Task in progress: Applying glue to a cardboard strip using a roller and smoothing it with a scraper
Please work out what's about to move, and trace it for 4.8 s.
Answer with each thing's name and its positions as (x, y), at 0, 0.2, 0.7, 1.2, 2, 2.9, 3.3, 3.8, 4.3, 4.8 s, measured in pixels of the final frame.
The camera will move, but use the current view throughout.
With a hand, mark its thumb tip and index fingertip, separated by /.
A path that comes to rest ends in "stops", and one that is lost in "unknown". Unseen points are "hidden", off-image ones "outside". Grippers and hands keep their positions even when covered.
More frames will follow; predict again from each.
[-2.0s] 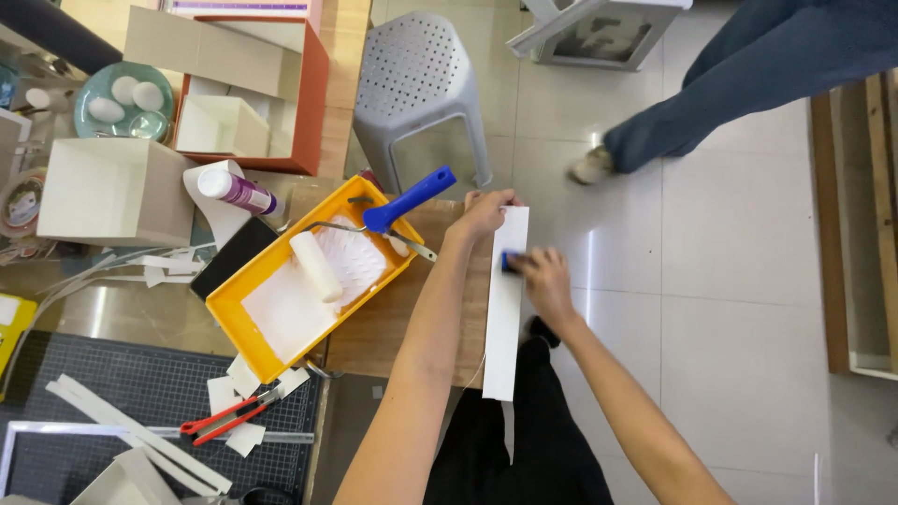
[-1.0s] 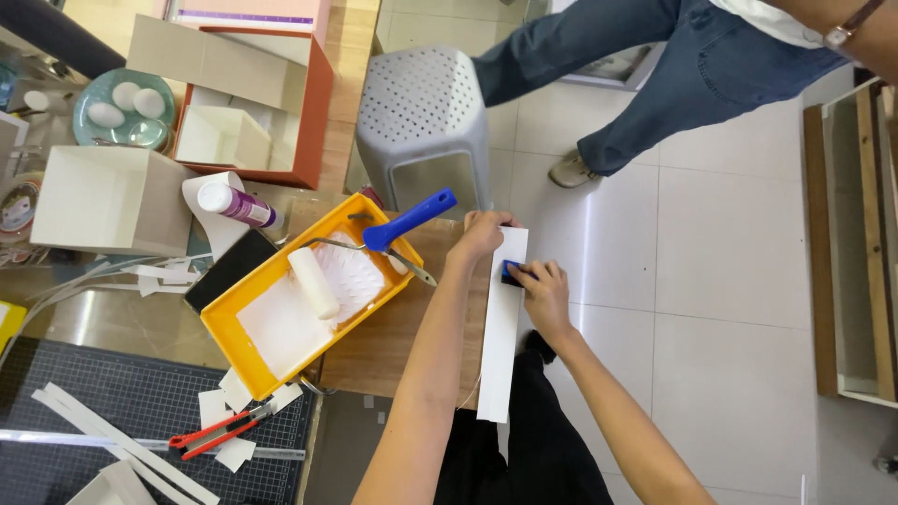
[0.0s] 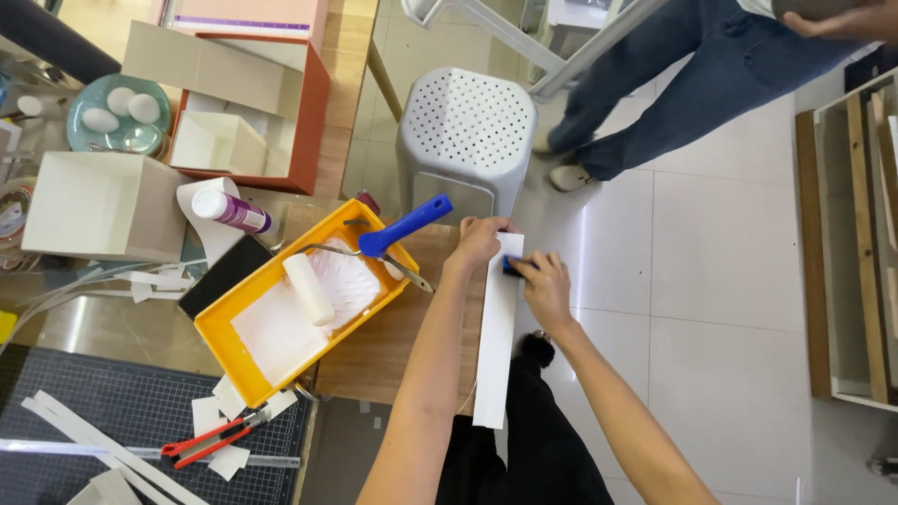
blue plastic scraper: (512, 265) (507, 262) (507, 246) (493, 336) (497, 278) (521, 219) (522, 224) (522, 221) (504, 220) (494, 286)
long white cardboard strip: (498, 330) (498, 329) (498, 331) (500, 330) (499, 329) (517, 326) (516, 329) (518, 329) (511, 327) (511, 323)
left hand: (492, 240)/(515, 237) (490, 239)/(515, 237) (489, 240)/(514, 236) (489, 251)/(514, 239) (503, 287)/(482, 262) (508, 234)/(522, 199) (507, 240)/(525, 203) (506, 234)/(523, 198) (505, 234)/(491, 205) (499, 300)/(483, 268)
right hand: (527, 274)/(512, 269) (522, 271)/(507, 267) (518, 256)/(500, 248) (509, 348)/(490, 341) (497, 305)/(517, 277) (511, 318)/(528, 284) (510, 317)/(526, 281) (515, 313)/(531, 280) (514, 313)/(530, 280) (524, 305)/(526, 282)

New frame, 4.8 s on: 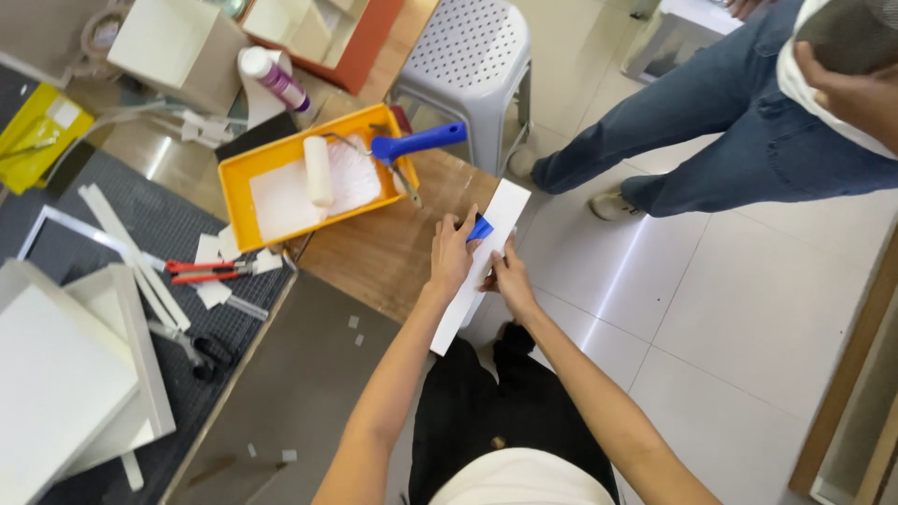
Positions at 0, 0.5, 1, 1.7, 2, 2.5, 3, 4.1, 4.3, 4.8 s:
blue plastic scraper: (478, 229) (437, 302) (451, 278) (458, 272) (425, 334) (475, 253) (437, 323) (438, 332) (431, 339) (430, 332)
left hand: (479, 244)/(474, 209) (437, 314)/(435, 281) (438, 313)/(407, 287) (455, 327)/(419, 327) (452, 330)/(423, 324) (449, 337)/(431, 340) (447, 349)/(422, 334) (447, 348)/(417, 335) (446, 351)/(417, 333) (448, 354)/(425, 339)
right hand: (495, 250)/(508, 234) (491, 255)/(506, 239) (444, 279)/(433, 277) (461, 271)/(440, 269) (431, 332)/(407, 335) (484, 263)/(478, 239) (444, 335)/(436, 309) (444, 340)/(438, 332) (437, 347)/(428, 334) (435, 340)/(427, 324)

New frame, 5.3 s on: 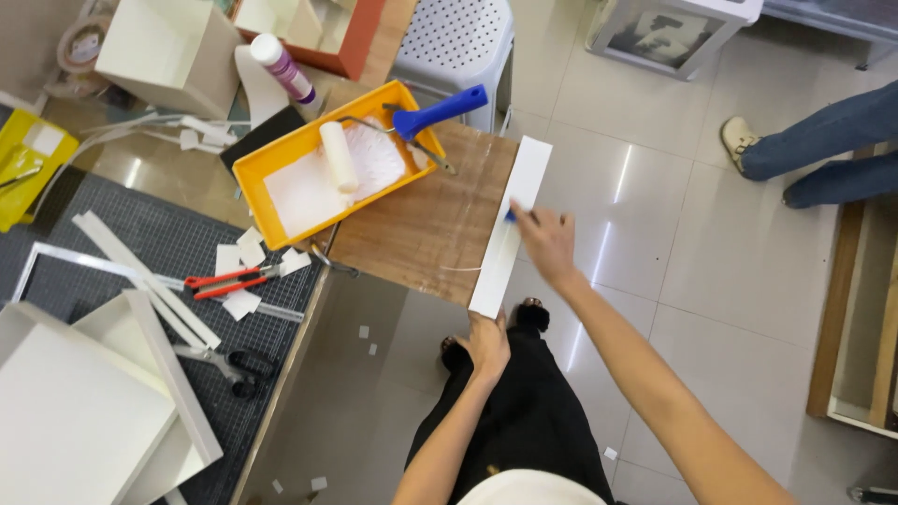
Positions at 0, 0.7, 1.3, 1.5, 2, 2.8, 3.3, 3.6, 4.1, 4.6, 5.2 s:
blue plastic scraper: (512, 215) (549, 129) (549, 139) (507, 248) (491, 286) (486, 301) (492, 306) (479, 305) (496, 313) (479, 312) (517, 221)
left hand: (501, 308)/(473, 308) (503, 303)/(479, 298) (502, 299)/(480, 290) (501, 318)/(484, 300) (501, 310)/(485, 304) (509, 311)/(482, 303) (504, 311)/(479, 305) stops
right hand: (521, 222)/(510, 203) (577, 132)/(545, 111) (553, 144)/(551, 117) (527, 257)/(505, 234) (504, 294)/(490, 280) (492, 308)/(480, 290) (498, 314)/(487, 296) (485, 305)/(470, 294) (496, 315)/(482, 313) (479, 314)/(462, 309) (522, 230)/(514, 210)

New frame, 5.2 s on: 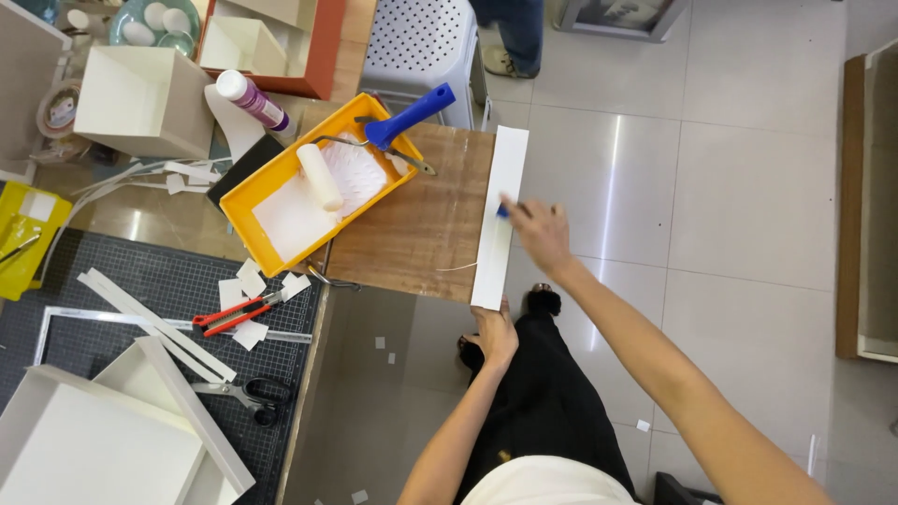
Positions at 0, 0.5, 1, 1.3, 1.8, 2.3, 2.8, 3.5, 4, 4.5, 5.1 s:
blue plastic scraper: (505, 210) (507, 163) (510, 189) (508, 213) (521, 147) (517, 144) (516, 150) (526, 140) (528, 120) (509, 122) (599, 133)
left hand: (502, 298)/(477, 302) (507, 289)/(471, 299) (531, 136)/(534, 112) (522, 136)/(531, 134) (508, 133)/(529, 135) (509, 133)/(529, 133) (509, 129)/(532, 130) (507, 127)/(530, 128) (507, 127)/(525, 105) (503, 124)/(520, 100) (518, 178)/(516, 142)
right hand: (512, 218)/(500, 200) (518, 169)/(501, 154) (522, 203)/(505, 190) (515, 222)/(502, 216) (526, 156)/(515, 149) (524, 152)/(513, 146) (523, 159)/(512, 153) (534, 146)/(523, 145) (530, 121)/(528, 116) (512, 121)/(505, 121) (612, 107)/(610, 109)

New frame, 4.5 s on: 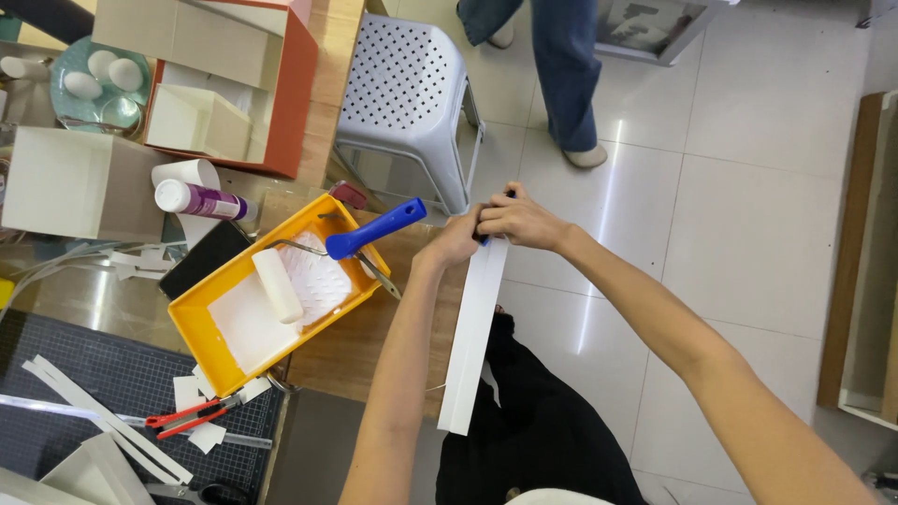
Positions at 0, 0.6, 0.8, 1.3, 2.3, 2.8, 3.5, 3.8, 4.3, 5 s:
blue plastic scraper: (483, 236) (582, 243) (566, 317) (506, 401) (496, 406) (503, 375) (516, 309) (524, 269) (533, 227) (537, 211)
left hand: (476, 241)/(496, 211) (489, 304)/(487, 268) (485, 391)/(494, 350) (492, 359)/(492, 323) (490, 358)/(493, 325) (487, 355)/(491, 323) (494, 358)/(479, 316) (488, 357)/(479, 314) stops
right hand: (487, 234)/(479, 234) (597, 220)/(596, 217) (565, 306)/(570, 308) (492, 395)/(508, 382) (484, 405)/(497, 398) (492, 375)/(506, 363) (503, 309)/(517, 299) (510, 269)/(525, 260) (520, 229)/(535, 219) (526, 213)/(540, 202)

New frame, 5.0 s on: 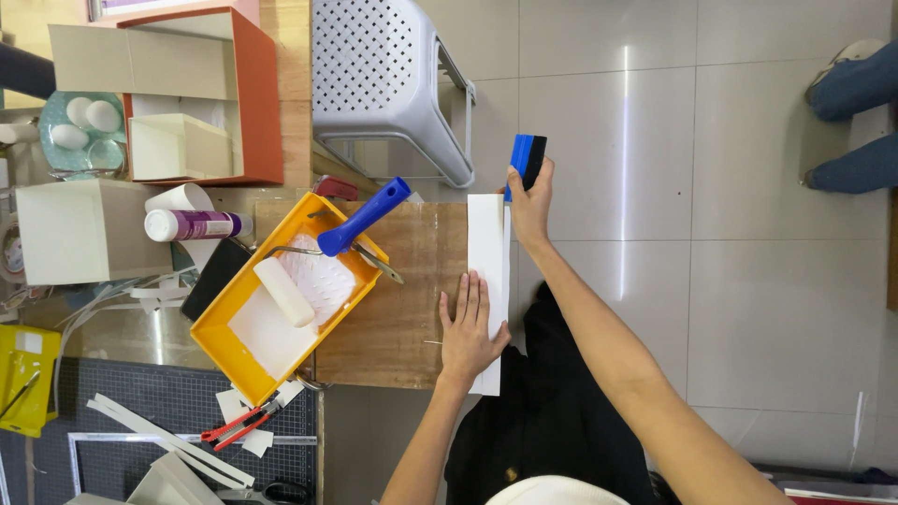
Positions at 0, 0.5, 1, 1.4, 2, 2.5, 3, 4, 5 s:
blue plastic scraper: (525, 164) (520, 158) (511, 192) (508, 180) (515, 186) (511, 182) (512, 190) (512, 388) (482, 386)
left hand: (502, 323)/(485, 281) (501, 322)/(485, 280) (503, 323)/(486, 281) (504, 323)/(487, 281) (503, 324)/(486, 282) (504, 327)/(487, 285) (502, 323)/(485, 285) (472, 320)/(485, 296) (499, 406)/(470, 361)
right hand: (513, 168)/(527, 154) (509, 160)/(523, 149) (516, 187)/(509, 160) (512, 174)/(502, 168) (528, 184)/(525, 165) (524, 182)/(514, 162) (509, 184)/(518, 165) (508, 389)/(517, 383) (497, 392)/(480, 383)

